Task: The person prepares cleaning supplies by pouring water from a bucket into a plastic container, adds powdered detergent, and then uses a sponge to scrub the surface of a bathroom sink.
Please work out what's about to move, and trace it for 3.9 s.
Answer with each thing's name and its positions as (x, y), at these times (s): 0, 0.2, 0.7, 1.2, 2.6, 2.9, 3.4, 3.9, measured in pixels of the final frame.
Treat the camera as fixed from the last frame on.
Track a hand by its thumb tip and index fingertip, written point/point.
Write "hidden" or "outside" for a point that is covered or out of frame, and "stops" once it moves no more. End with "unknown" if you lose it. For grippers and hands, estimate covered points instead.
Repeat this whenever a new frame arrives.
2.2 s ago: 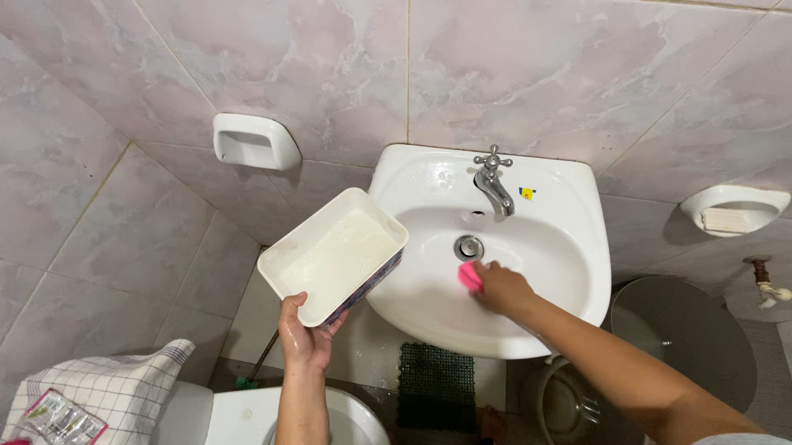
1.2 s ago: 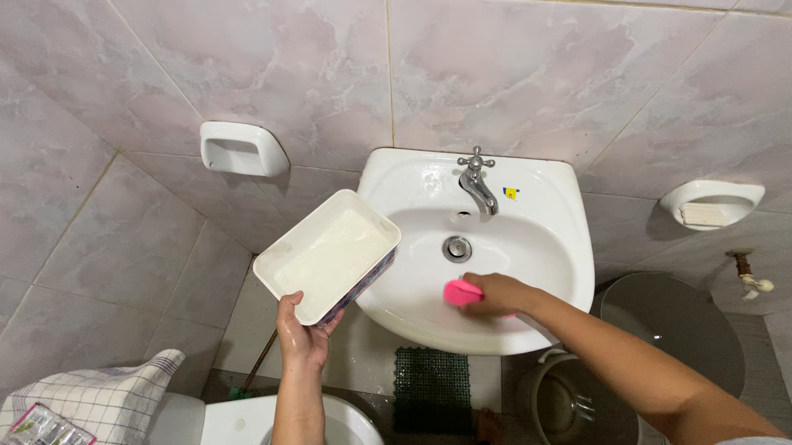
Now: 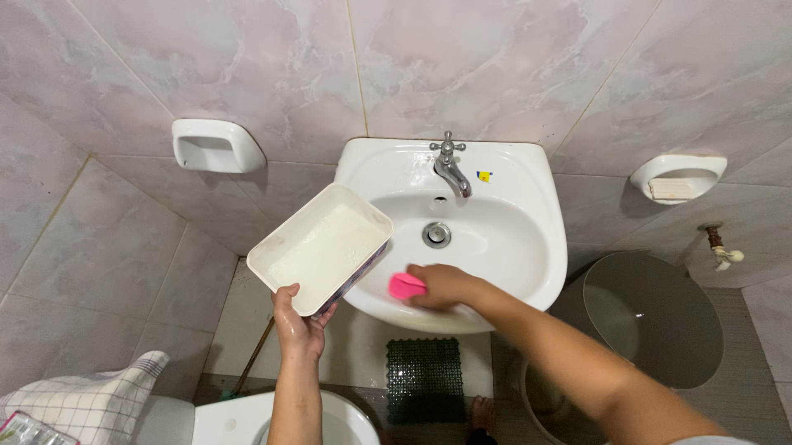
pink scrub brush: (407, 287) (397, 263) (444, 292) (417, 233) (455, 239) (420, 249) (418, 276) (517, 168)
left hand: (295, 286)/(290, 277) (294, 288)/(291, 278) (291, 298)/(290, 290) (285, 303)/(286, 290) (294, 302)/(291, 288) (293, 302)/(297, 289) (290, 285)/(288, 276) (294, 276)/(288, 265)
right hand: (408, 304)/(408, 279) (398, 280)/(402, 255) (446, 308)/(442, 284) (416, 249)/(421, 225) (454, 254)/(458, 231) (421, 261)/(423, 237) (424, 297)/(421, 268) (507, 185)/(530, 158)

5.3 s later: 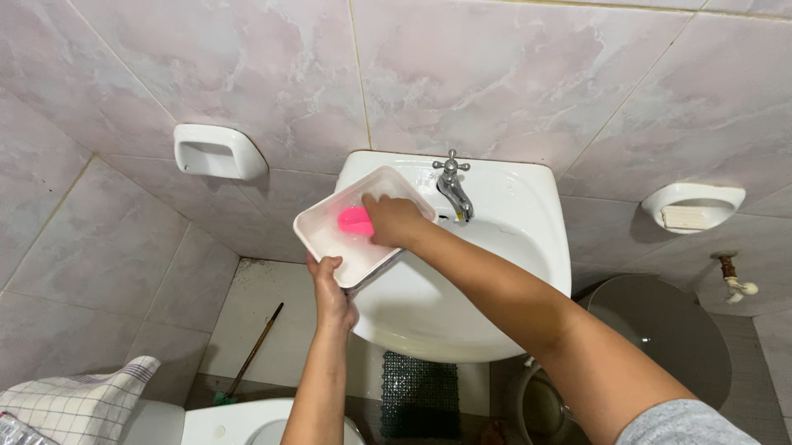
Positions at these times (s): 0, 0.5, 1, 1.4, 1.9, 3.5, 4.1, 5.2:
white rectangular plastic container: (359, 229) (379, 228) (386, 231) (390, 232) (386, 241) (382, 240) (389, 249) (396, 253)
pink scrub brush: (358, 221) (373, 247) (388, 245) (389, 229) (399, 176) (412, 4) (589, 46) (504, 177)
left hand: (337, 260)/(316, 242) (350, 258)/(339, 235) (358, 258)/(345, 237) (356, 260)/(355, 243) (349, 265)/(342, 245) (345, 267)/(341, 249) (352, 274)/(349, 257) (360, 285)/(358, 270)
right hand: (372, 244)/(367, 198) (385, 249)/(377, 242) (409, 242)/(395, 217) (415, 247)/(390, 219) (415, 206)/(399, 162) (439, 33)/(419, 7) (584, 75)/(578, 46) (499, 193)/(503, 167)

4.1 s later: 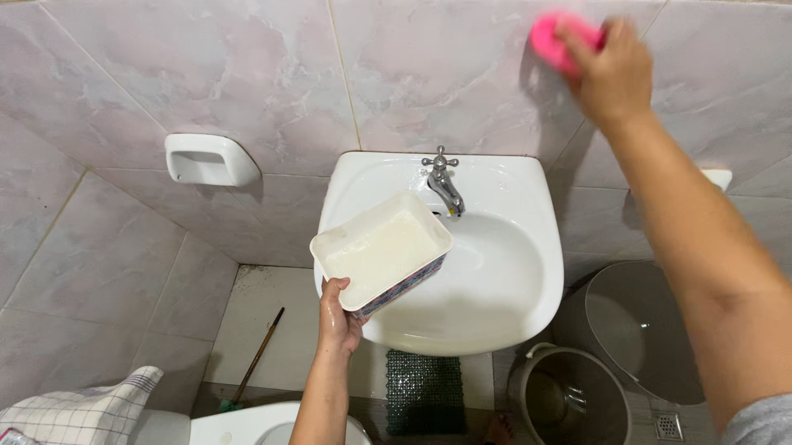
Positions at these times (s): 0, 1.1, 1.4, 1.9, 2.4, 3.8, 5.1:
white rectangular plastic container: (381, 253) (389, 257) (389, 258) (396, 263) (367, 262) (348, 270) (350, 267)
pink scrub brush: (566, 41) (492, 175) (473, 173) (502, 198) (470, 208) (458, 228) (447, 227)
left hand: (344, 281)/(342, 264) (354, 292)/(352, 276) (354, 291)/(352, 277) (356, 295)/(354, 275) (330, 294)/(337, 281) (309, 304)/(310, 287) (310, 304)/(313, 286)
right hand: (563, 70)/(554, 42) (489, 191)/(491, 165) (472, 189)/(473, 163) (497, 212)/(507, 187) (464, 222)/(476, 196) (472, 242)/(447, 220) (460, 240)/(439, 221)

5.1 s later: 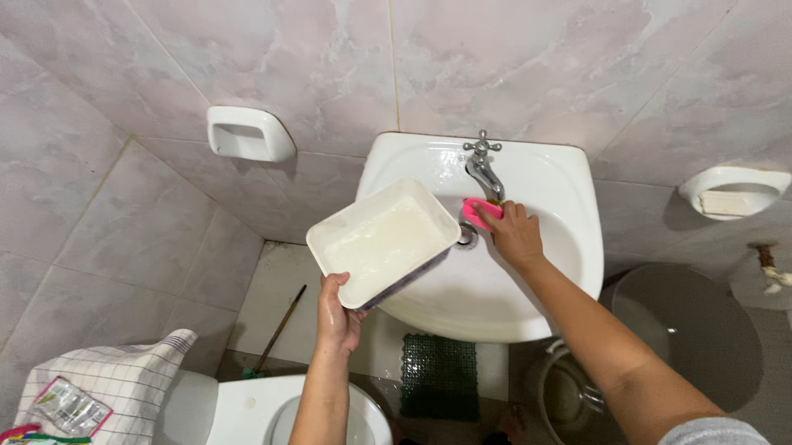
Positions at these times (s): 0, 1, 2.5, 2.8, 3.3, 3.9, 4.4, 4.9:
white rectangular plastic container: (384, 244) (395, 242) (403, 238) (394, 241) (400, 238) (406, 238) (405, 250) (398, 272)
pink scrub brush: (481, 213) (473, 215) (441, 173) (484, 129) (479, 135) (483, 126) (502, 163) (477, 140)
left hand: (344, 276)/(345, 260) (355, 271)/(351, 256) (369, 265)/(343, 248) (360, 268)/(338, 252) (363, 264)/(344, 244) (370, 265)/(350, 245) (370, 279)/(349, 260) (362, 306)/(348, 287)
right hand: (493, 227)/(473, 206) (482, 235)/(469, 211) (453, 185)/(448, 162) (481, 148)/(498, 122) (474, 160)/(489, 126) (471, 149)/(494, 127) (490, 184)/(516, 150) (473, 166)/(489, 128)

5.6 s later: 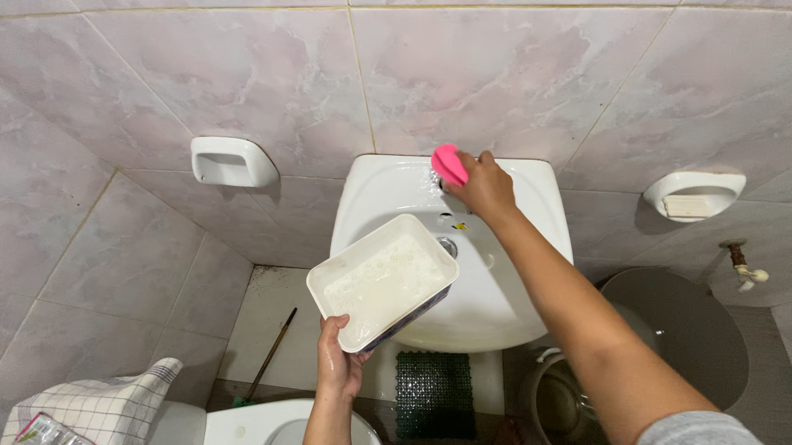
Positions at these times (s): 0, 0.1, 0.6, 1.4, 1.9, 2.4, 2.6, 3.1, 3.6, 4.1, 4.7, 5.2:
white rectangular plastic container: (382, 283) (383, 280) (385, 278) (387, 272) (411, 274) (427, 276) (428, 274) (411, 280) (375, 261) (366, 240) (362, 232) (346, 227)
pink scrub brush: (450, 166) (459, 169) (493, 162) (490, 168) (527, 185) (486, 169) (498, 207) (467, 167) (484, 207) (477, 204) (468, 213) (433, 220)
left hand: (344, 316)/(340, 303) (345, 315)/(342, 300) (347, 311)/(344, 296) (349, 305)/(345, 291) (376, 308)/(363, 294) (402, 317)/(387, 305) (405, 316)/(392, 305) (389, 322)/(374, 309) (344, 297)/(334, 282) (327, 269)/(322, 256) (326, 259)/(319, 250) (310, 253)/(307, 247)
right hand: (448, 189)/(461, 151) (457, 191)/(472, 153) (482, 177)/(499, 162) (488, 185)/(495, 157) (522, 202)/(528, 175) (487, 191)/(484, 162) (505, 225)/(497, 196) (468, 186)/(474, 156) (481, 215)/(490, 191) (468, 214)/(485, 191) (465, 227)/(463, 215) (424, 235)/(425, 233)

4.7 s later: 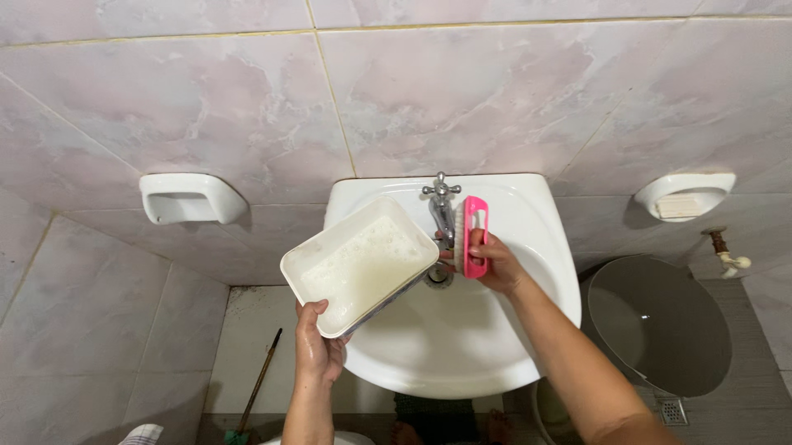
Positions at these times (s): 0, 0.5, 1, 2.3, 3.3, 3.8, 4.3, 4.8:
white rectangular plastic container: (359, 266) (340, 260) (336, 251) (382, 261) (381, 264) (375, 257) (365, 259) (360, 268)
pink scrub brush: (471, 236) (430, 239) (438, 239) (398, 173) (483, 67) (610, 4) (491, 151) (497, 192)
left hand: (324, 304)/(313, 288) (305, 297)/(299, 285) (300, 288)/(301, 276) (343, 294)/(328, 272) (341, 292)/(325, 279) (336, 290)/(328, 274) (329, 295)/(322, 280) (324, 305)/(315, 290)
right hand: (470, 251)/(465, 238) (422, 255)/(423, 252) (433, 255)/(427, 249) (415, 173)/(393, 143) (483, 78)/(467, 59) (591, 23)/(597, 2) (500, 161)/(478, 145) (494, 212)/(489, 188)

